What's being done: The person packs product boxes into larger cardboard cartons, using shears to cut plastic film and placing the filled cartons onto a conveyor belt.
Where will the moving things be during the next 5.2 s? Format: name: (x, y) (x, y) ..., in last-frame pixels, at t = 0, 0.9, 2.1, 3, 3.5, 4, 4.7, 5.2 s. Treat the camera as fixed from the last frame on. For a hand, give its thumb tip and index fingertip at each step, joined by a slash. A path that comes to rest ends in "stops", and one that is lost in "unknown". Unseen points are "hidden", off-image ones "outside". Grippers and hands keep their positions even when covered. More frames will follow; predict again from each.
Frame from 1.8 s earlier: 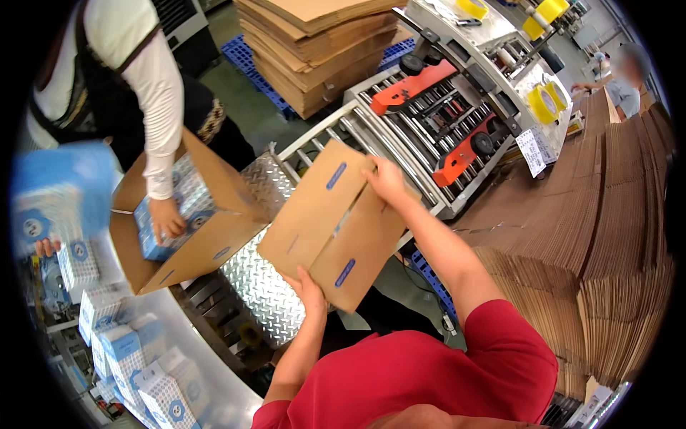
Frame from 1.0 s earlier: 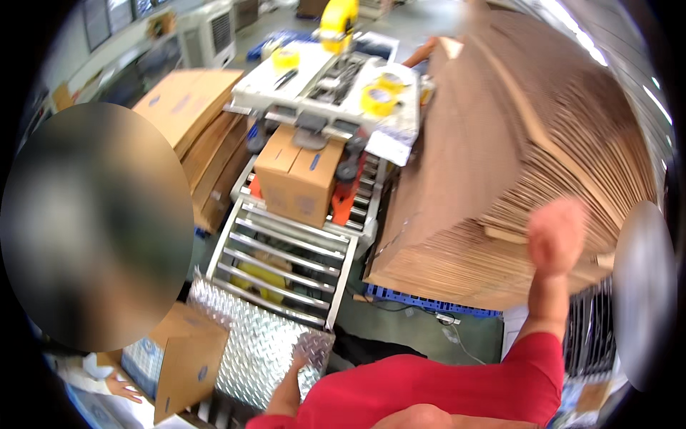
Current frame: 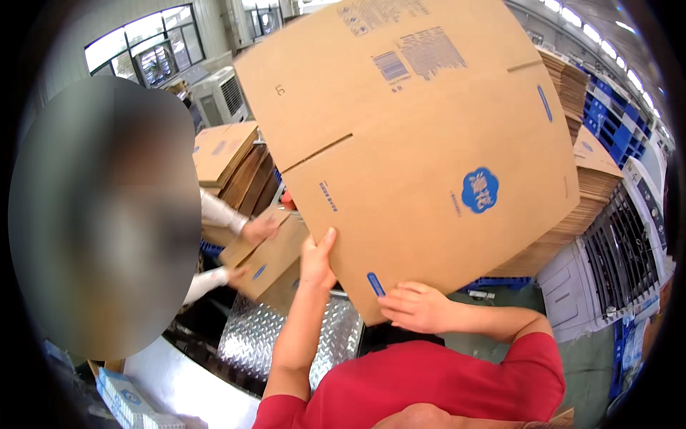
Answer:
brown folding cardboard carton: (413, 150) (262, 289) (305, 289) (292, 304) (238, 403) stops
left hand: (321, 236)/(329, 228) (234, 373)/(228, 376) (303, 361)/(303, 359) (321, 360)/(322, 366) outside outside outside unknown
right hand: (401, 317)/(392, 307) (295, 275)/(293, 265) (321, 216)/(317, 226) (316, 256)/(304, 260) (277, 269)/(270, 261) outside outside outside

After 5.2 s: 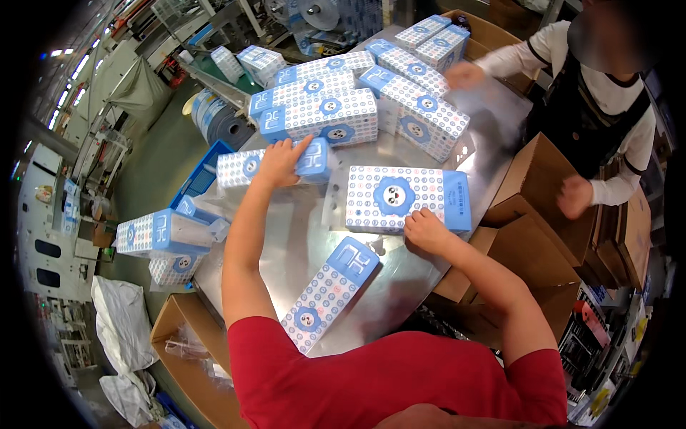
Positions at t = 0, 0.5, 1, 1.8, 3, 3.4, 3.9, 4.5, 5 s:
blue and white tissue pack: (407, 199) (431, 219) (436, 205) (276, 234) (276, 234) (276, 234) (280, 234) (279, 240) (279, 240)
blue and white tissue pack: (273, 164) (286, 250) (286, 250) (286, 250) (287, 286) stops
blue and white tissue pack: (319, 118) (319, 118) (326, 149) (263, 232) (180, 278) (189, 281) (148, 229) (229, 150) (242, 165)
blue and white tissue pack: (163, 233) (163, 233) (163, 233) (163, 233) (163, 233) (163, 233) (163, 233) (163, 233) (178, 235)
left hand: (294, 175)/(308, 134) (315, 201)/(304, 162) (323, 167)/(338, 128) (299, 339)/(234, 310) (224, 300)/(209, 268) (217, 304)/(215, 299) (121, 243)/(120, 238) (209, 137)/(207, 136) (187, 249)/(175, 221)
right hand: (415, 231)/(414, 226) (449, 209)/(449, 204) (454, 235)/(450, 189) (402, 236)/(356, 203) (350, 305)/(316, 280) (286, 268)/(261, 229) (278, 259)/(264, 227) (262, 194)/(262, 151) (265, 174)/(246, 147)

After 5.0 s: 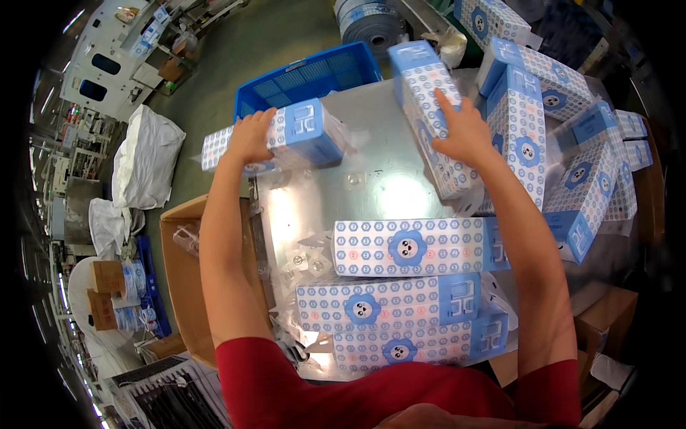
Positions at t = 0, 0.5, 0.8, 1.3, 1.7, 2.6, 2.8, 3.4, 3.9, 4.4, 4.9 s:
blue and white tissue pack: (413, 345) (413, 345) (413, 345) (413, 345) (406, 360) (326, 111) (329, 141) stops
blue and white tissue pack: (420, 247) (420, 247) (420, 247) (428, 243) (428, 268) (444, 92) (427, 124) (423, 114) stops
blue and white tissue pack: (386, 304) (386, 304) (386, 304) (386, 304) (384, 305) (382, 69) (374, 106) (376, 117) stops
blue and white tissue pack: (434, 118) (412, 152) (351, 129) (287, 184) stops
blue and white tissue pack: (273, 137) (261, 176) (254, 145) (242, 147) stops
bunch of four tissue packs: hidden hidden hidden hidden hidden hidden hidden hidden (561, 296) (530, 323) (512, 290)
left hand: (271, 154)/(275, 111) (251, 180)/(275, 156) (245, 153)/(264, 147) (321, 368)/(311, 362) (363, 364)/(383, 337) (296, 46)/(327, 61) (342, 81)/(331, 62) (232, 227)/(239, 230) (321, 291)/(306, 268) (470, 329)/(474, 315) (449, 289)/(448, 268)
right hand: (440, 143)/(439, 93) (447, 183)/(420, 124) (374, 132)/(332, 119) (414, 229)/(413, 204) (418, 260)/(413, 246) (448, 61)/(431, 78) (428, 100)/(428, 110) (407, 243)/(398, 219) (382, 345)/(364, 323) (550, 358)/(572, 347) (571, 304)/(562, 289)

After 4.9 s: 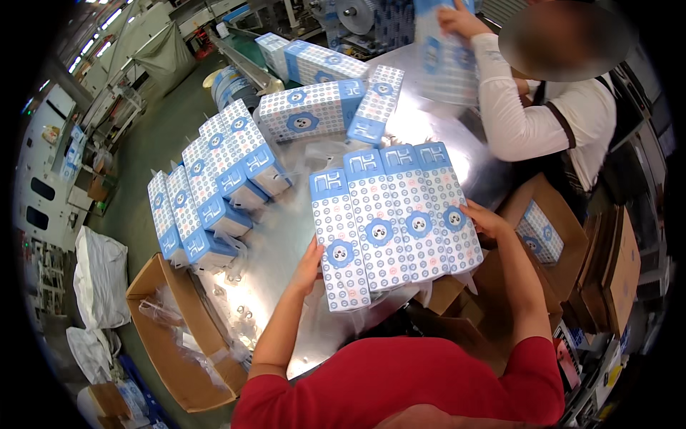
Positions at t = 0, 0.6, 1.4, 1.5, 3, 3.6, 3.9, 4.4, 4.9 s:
bunch of four tissue packs: (394, 225) (375, 237) (181, 183) (217, 160) stops
bunch of three tissue packs: hidden hidden hidden hidden (350, 240) (346, 230) (347, 251) (344, 264) (345, 228)
left hand: (325, 244)/(326, 235) (296, 250)/(303, 246) (174, 297)/(176, 297) (184, 300)/(185, 300) (346, 309)/(311, 291) (354, 315)/(331, 297) (342, 310)/(318, 296) (301, 313)/(309, 300) (273, 289)/(265, 266)
right hand: (459, 201)/(452, 201) (442, 175)/(414, 176) (243, 209)/(245, 187) (244, 214)/(244, 189) (375, 175)/(366, 147) (387, 221)/(382, 196) (388, 229)/(386, 205) (386, 236)/(378, 222) (406, 201)/(378, 201)

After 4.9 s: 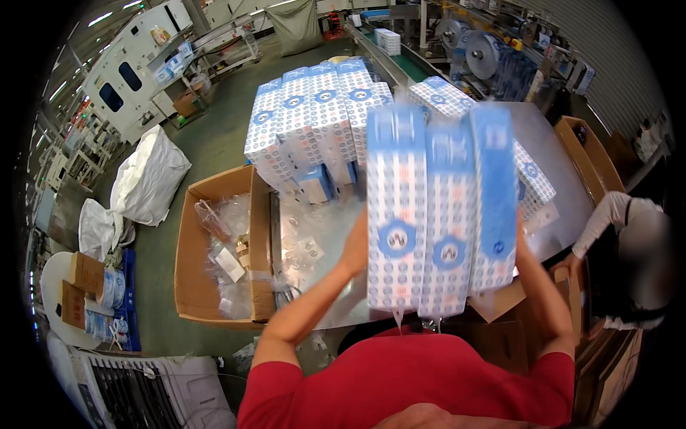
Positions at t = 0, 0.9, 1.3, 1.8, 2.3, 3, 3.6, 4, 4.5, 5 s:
bunch of three tissue packs: (439, 209) (324, 81) stops
blue and white tissue pack: (531, 177) (515, 178) (498, 235) (475, 254) (576, 384) (559, 408) (468, 359) (500, 335) (500, 335) hidden
blue and white tissue pack: (435, 121) (435, 121) (435, 121) (441, 128) (485, 196) (461, 347) (475, 343) (487, 339) (487, 339) hidden
blue and white tissue pack: (460, 112) (460, 112) (460, 112) (460, 112) (460, 112) (460, 112) (457, 145) (484, 229) (491, 264) (527, 300)
blue and white tissue pack: hidden (473, 110) (473, 110) (473, 110) (473, 110) (473, 110) (473, 110) (473, 110) (478, 162) (451, 208)
left hand: (376, 222)/(373, 204) (241, 209)/(243, 209) (436, 197)/(442, 177) (431, 144)/(455, 119) (473, 198)/(500, 183) (458, 372)/(465, 361) (482, 180)/(492, 150) (465, 213)/(497, 202) (482, 181)/(483, 152) (453, 217)/(485, 219)
right hand: (498, 198)/(477, 193) (511, 175)/(523, 147) (488, 267)/(514, 241) (469, 275)/(460, 248) (560, 419)/(564, 402) outside/(544, 417) (466, 357)/(475, 341) (537, 263)/(540, 238) (497, 273)/(486, 252) (524, 335)/(550, 300)

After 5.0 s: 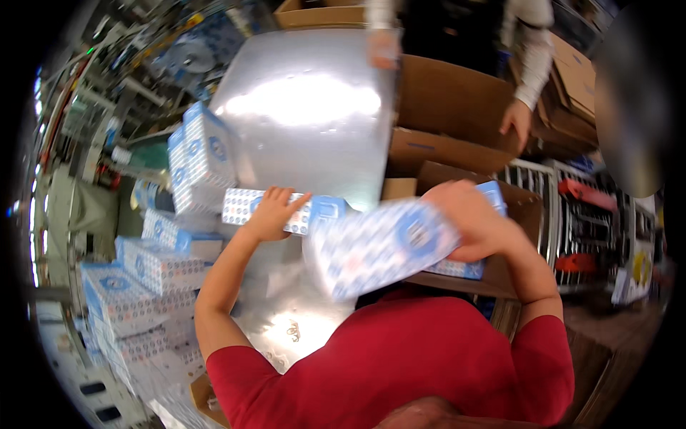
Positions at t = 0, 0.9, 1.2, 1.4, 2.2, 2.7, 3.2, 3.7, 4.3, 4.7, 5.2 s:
blue and white tissue pack: (397, 241) (483, 228) (451, 227) (453, 228) (460, 217) stops
blue and white tissue pack: (282, 211) (450, 280) (464, 271) (457, 261) stops
small clear plastic hook: hidden hidden hidden hidden (291, 309) (281, 342) hidden hidden hidden hidden hidden
small clear plastic hook: hidden hidden hidden hidden hidden hidden (311, 310) (299, 292) (385, 261) (458, 212) (459, 206)
small clear plastic hook: hidden hidden hidden hidden hidden hidden hidden hidden (245, 352) (379, 278) (440, 197)
left hand: (285, 224)/(303, 193) (461, 254)/(464, 239) (443, 259)/(446, 240) (355, 297)/(347, 285) (283, 309)/(286, 312) (286, 347)/(281, 344) (296, 348)/(285, 341) (256, 390)/(257, 388) (237, 353)/(238, 352) (370, 286)/(372, 278) (438, 200)/(439, 198)
right hand: (444, 249)/(427, 199) (500, 245)/(484, 228) (458, 233)/(448, 216) (449, 256)/(442, 222) (398, 243)/(386, 235) (303, 322)/(292, 325) (324, 310)/(319, 312) (307, 294)/(308, 290) (388, 263)/(388, 262) (462, 218)/(464, 214) (468, 202)/(465, 199)

